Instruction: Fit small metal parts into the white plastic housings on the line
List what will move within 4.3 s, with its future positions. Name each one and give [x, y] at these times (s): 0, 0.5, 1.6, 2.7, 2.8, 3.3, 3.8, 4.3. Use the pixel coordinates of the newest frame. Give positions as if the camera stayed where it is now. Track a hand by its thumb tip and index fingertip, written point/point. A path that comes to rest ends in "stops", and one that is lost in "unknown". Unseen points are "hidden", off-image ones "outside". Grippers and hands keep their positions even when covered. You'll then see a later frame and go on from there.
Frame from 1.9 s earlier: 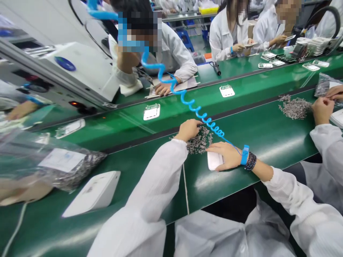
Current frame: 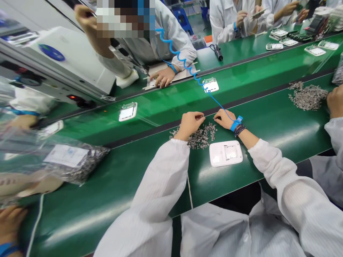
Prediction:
small metal part: [205, 117] [220, 120] [220, 121] [218, 123] [218, 123] [218, 124] [216, 127] [216, 131]
left hand: [204, 118]/[204, 116] [217, 119]/[219, 121] [218, 119]/[217, 124] [215, 125]/[214, 131] [215, 125]/[215, 131] [214, 125]/[214, 131] [213, 129]/[211, 135] [213, 131]/[211, 137]
right hand: [255, 106]/[251, 102] [219, 123]/[220, 122] [219, 123]/[222, 123] [217, 126]/[216, 122] [219, 126]/[217, 124] [222, 126]/[218, 130] [216, 131]/[217, 131] [219, 132]/[217, 133]

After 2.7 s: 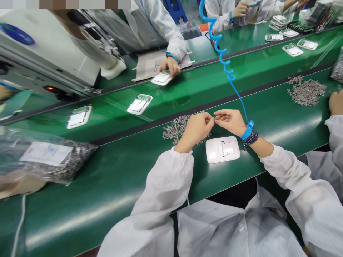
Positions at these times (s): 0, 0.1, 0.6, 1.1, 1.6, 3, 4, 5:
small metal part: [214, 118] [214, 119] [214, 120] [213, 123] [213, 127] [212, 124] [228, 137] [226, 141]
left hand: [211, 120]/[211, 127] [211, 120]/[212, 126] [210, 120]/[210, 126] [209, 124]/[207, 131] [210, 127]/[207, 133] [208, 125]/[208, 129] [223, 123]/[227, 124] [223, 142]/[227, 131]
right hand: [214, 121]/[213, 117] [215, 121]/[213, 120] [218, 122]/[214, 125] [213, 126]/[213, 126] [215, 128]/[214, 129] [214, 126]/[214, 132] [229, 137]/[228, 138] [228, 141]/[227, 143]

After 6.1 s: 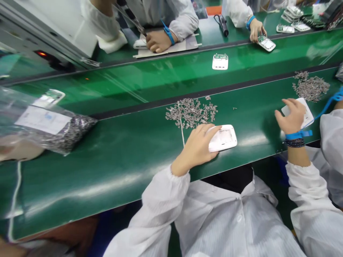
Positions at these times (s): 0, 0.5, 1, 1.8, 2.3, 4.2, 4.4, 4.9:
white plastic housing: [221, 138] [153, 152] [57, 170] [57, 170] hidden hidden hidden hidden
white plastic housing: [300, 113] [250, 122] [220, 131] [223, 132] [223, 132] [81, 159] stops
small metal part: [235, 109] [235, 109] [234, 108] [223, 126] hidden hidden hidden hidden
small metal part: hidden hidden hidden hidden hidden [214, 105] [216, 102] [220, 100]
right hand: [275, 111]/[282, 101] [248, 130]/[250, 110] [236, 109]/[234, 109] [225, 126]/[223, 127] [226, 126]/[226, 130] [216, 106]/[215, 107] [217, 103]/[218, 104] [219, 100]/[222, 101]

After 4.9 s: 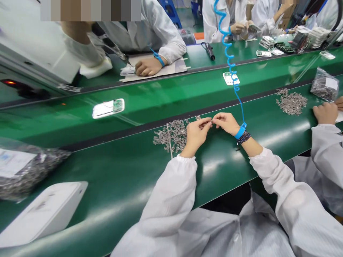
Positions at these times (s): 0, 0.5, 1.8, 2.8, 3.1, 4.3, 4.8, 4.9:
small metal part: [212, 121] [211, 123] [208, 124] [210, 123] [218, 126] [214, 126] stops
left hand: [212, 123]/[212, 120] [211, 123]/[208, 118] [206, 124]/[205, 117] [209, 127]/[210, 124] [219, 128]/[217, 125] [214, 127]/[214, 125] stops
right hand: [210, 122]/[213, 122] [209, 121]/[213, 121] [207, 123]/[209, 124] [210, 121]/[212, 122] [225, 126]/[224, 126] [211, 129]/[212, 126] [212, 130]/[212, 128] [213, 131]/[212, 128]

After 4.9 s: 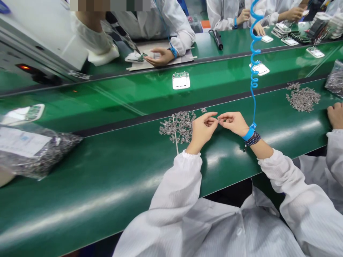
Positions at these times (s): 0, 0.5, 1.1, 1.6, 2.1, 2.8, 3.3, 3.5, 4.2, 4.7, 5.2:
small metal part: [218, 120] [218, 121] [218, 119] [218, 120] [216, 119] [219, 121] [216, 120] [216, 121] [216, 124] stops
left hand: [218, 121]/[218, 115] [216, 121]/[218, 116] [216, 119]/[214, 114] [217, 120]/[214, 115] [214, 119]/[215, 116] [215, 121]/[220, 121] [213, 120]/[215, 116] [213, 119]/[215, 117] [215, 121]/[218, 120] [213, 126]/[212, 120] [212, 128]/[214, 122]
right hand: [219, 124]/[217, 120] [219, 125]/[221, 119] [217, 121]/[227, 118] [218, 121]/[230, 123] [215, 124]/[213, 118] [218, 120]/[217, 121] [217, 124]/[216, 127] [215, 123]/[216, 123] [220, 123]/[219, 126] [216, 130]/[218, 131] [228, 126]/[222, 128]

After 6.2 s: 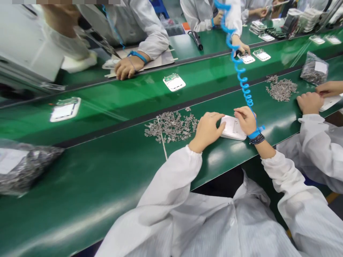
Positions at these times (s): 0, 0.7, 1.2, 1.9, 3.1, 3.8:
white plastic housing: [232, 128] [205, 142] [202, 144] [207, 142] stops
left hand: [224, 123]/[225, 117] [204, 138]/[206, 131] [206, 136]/[209, 135] [208, 140]/[209, 127] [205, 136]/[208, 130] [209, 153]/[208, 131]
right hand: [236, 112]/[233, 111] [211, 137]/[206, 138] [208, 138]/[207, 141] [212, 134]/[210, 136] [210, 134]/[210, 138] [220, 123]/[216, 114]

